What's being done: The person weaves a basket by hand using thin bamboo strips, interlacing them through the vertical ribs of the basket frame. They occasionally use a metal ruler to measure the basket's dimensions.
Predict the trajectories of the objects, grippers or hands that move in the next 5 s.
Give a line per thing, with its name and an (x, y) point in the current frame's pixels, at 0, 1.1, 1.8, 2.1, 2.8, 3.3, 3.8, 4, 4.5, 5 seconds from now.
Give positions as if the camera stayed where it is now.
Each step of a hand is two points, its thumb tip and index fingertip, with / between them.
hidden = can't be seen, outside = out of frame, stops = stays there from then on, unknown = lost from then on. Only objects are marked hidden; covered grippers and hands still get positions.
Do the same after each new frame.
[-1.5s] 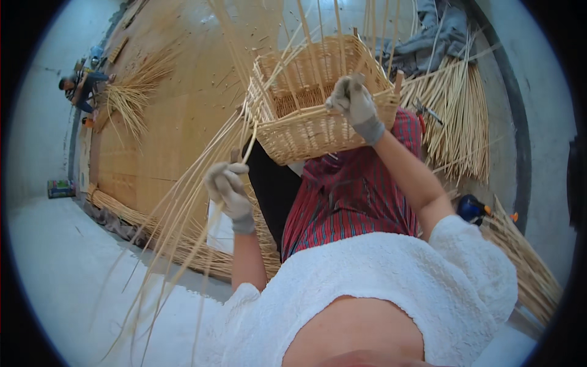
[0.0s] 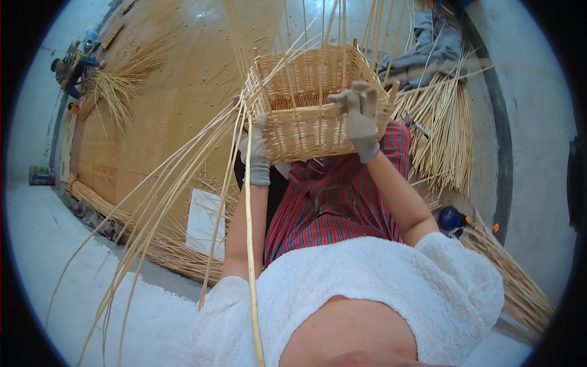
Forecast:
woven rectangular basket: (316, 103) (351, 101) (351, 104) (346, 107) (359, 108) (366, 110) (379, 111) (390, 112) (318, 106) (318, 105)
thin bamboo strip: (404, 90) (421, 100) (430, 93) (365, 40) (433, 111) (448, 109) (444, 109) (448, 112) (454, 109) (454, 109)
thin bamboo strip: hidden hidden hidden hidden hidden hidden hidden hidden (222, 255) (216, 225)
left hand: (263, 120)/(264, 119) (317, 93)/(310, 87) (346, 97)/(338, 100) (344, 93)/(336, 103) (353, 90)/(347, 94) (359, 85)/(346, 87) (505, 282)/(491, 275) (506, 298)/(489, 289) (268, 128)/(245, 128) (243, 146)/(235, 134)
right hand: (349, 95)/(355, 83) (387, 99)/(371, 97) (398, 94)/(408, 90) (359, 53)/(369, 19) (419, 94)/(417, 90) (421, 103)/(410, 106) (390, 98)/(390, 111) (411, 100)/(410, 110) (354, 157)/(350, 157) (247, 230)/(222, 230)

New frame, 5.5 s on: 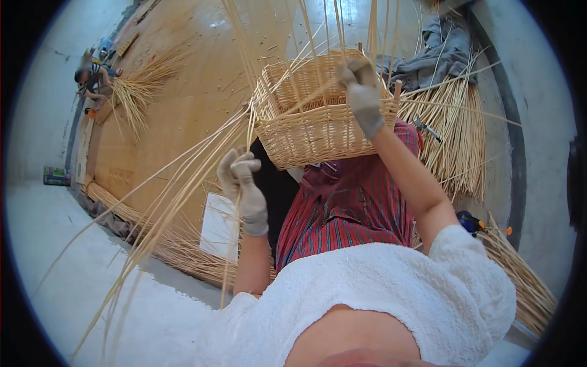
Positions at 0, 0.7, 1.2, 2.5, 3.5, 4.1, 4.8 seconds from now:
woven rectangular basket: (323, 110) (322, 110) (328, 107) (327, 108) (334, 102) (347, 95) (336, 106)
thin bamboo strip: (321, 89) (287, 51) (403, 72) (387, 59) (312, 135) (282, 100) hidden
left hand: (244, 163)/(237, 153) (287, 107)/(286, 107) (288, 103)/(288, 109) (372, 99)/(366, 107) (390, 110)/(384, 82) (319, 81)/(327, 87) (278, 163)/(260, 148)
right hand: (342, 68)/(346, 59) (291, 47)/(288, 23) (368, 90)/(371, 86) (404, 67)/(408, 56) (365, 119)/(364, 102) (375, 103)/(392, 95) (382, 94)/(394, 93)

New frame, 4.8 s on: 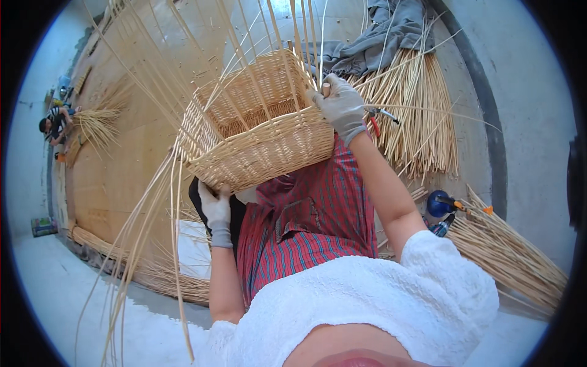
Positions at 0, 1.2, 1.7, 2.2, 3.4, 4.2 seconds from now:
woven rectangular basket: (259, 121) (240, 139) (246, 129) (257, 123) (257, 122) (248, 125)
thin bamboo strip: hidden (222, 274) (281, 88) (238, 131) (208, 59) (371, 100)
left hand: (222, 187)/(202, 176) (184, 199)/(153, 179) (198, 172)/(179, 163) (216, 150)/(204, 144) (235, 126)/(241, 132) (267, 118)/(261, 114)
right hand: (310, 94)/(325, 89) (235, 279)/(232, 263) (256, 119)/(251, 112) (224, 138)/(220, 133) (228, 70)/(222, 45) (337, 107)/(347, 100)

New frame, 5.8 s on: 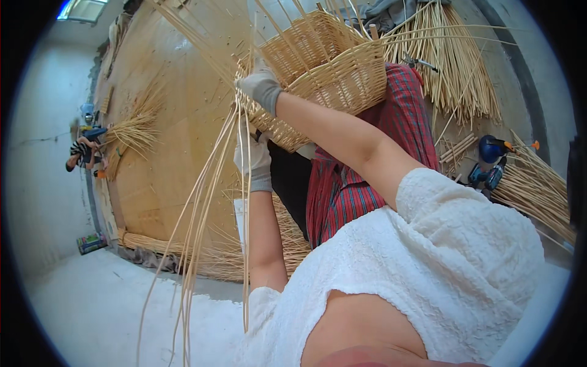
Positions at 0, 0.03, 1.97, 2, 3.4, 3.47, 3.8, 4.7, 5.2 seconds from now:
thin bamboo strip: hidden hidden (383, 27) (378, 26) outside outside outside hidden hidden
left hand: (269, 135)/(241, 118) (269, 137)/(241, 120) (278, 84)/(274, 91) (279, 83)/(273, 90) (348, 48)/(345, 55) (348, 48)/(343, 56) (367, 51)/(352, 37) (383, 4)/outside (233, 151)/(234, 151)
right hand: (238, 79)/(242, 67) (234, 75)/(242, 62) (335, 58)/(329, 57) (334, 58)/(328, 57) (370, 2)/outside outside (420, 11)/(416, 1) (354, 35)/(361, 26) (341, 57)/(340, 48)

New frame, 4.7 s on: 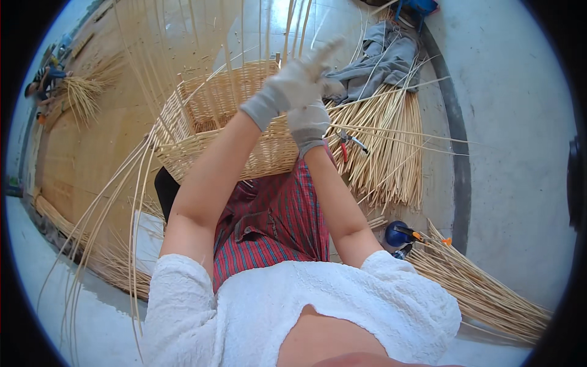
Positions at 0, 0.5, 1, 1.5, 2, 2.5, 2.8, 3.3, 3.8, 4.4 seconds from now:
thin bamboo strip: hidden (144, 249) (175, 265) (298, 109) (150, 60) (311, 101) (215, 51) (343, 126) (360, 111) hidden
left hand: (331, 81)/(336, 55) (139, 169)/(140, 169) (131, 175)/(136, 161) (188, 148)/(170, 144) (188, 131)/(177, 127) (181, 149)/(173, 146) (213, 119)/(210, 126) (227, 114)/(220, 118) (250, 115)/(245, 110) (244, 130)/(236, 118)
right hand: (294, 100)/(305, 93) (262, 120)/(265, 110) (184, 254)/(188, 243) (245, 117)/(241, 111) (165, 68)/(157, 43) (268, 112)/(271, 107) (227, 84)/(224, 61) (294, 121)/(285, 119) (311, 107)/(319, 97) (289, 127)/(291, 111)

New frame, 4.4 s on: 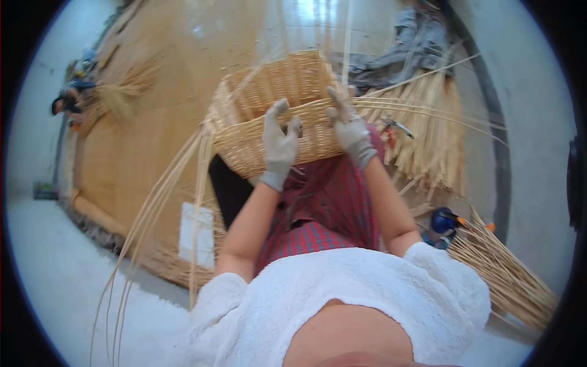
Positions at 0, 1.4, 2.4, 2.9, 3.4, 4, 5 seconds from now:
thin bamboo strip: hidden (198, 69) (333, 105) (294, 83) hidden hidden hidden
thin bamboo strip: hidden hidden hidden hidden hidden (206, 233) (219, 250)
left hand: (292, 119)/(283, 109) (227, 153)/(213, 141) (236, 121)/(223, 104) (268, 131)/(265, 102) (318, 118)/(330, 90) (195, 165)/(184, 161) (215, 160)/(184, 134)
right hand: (336, 113)/(335, 98) (184, 103)/(189, 83) (287, 110)/(286, 95) (300, 90)/(301, 75) (363, 76)/(373, 59) (283, 163)/(275, 156) (228, 250)/(228, 241)

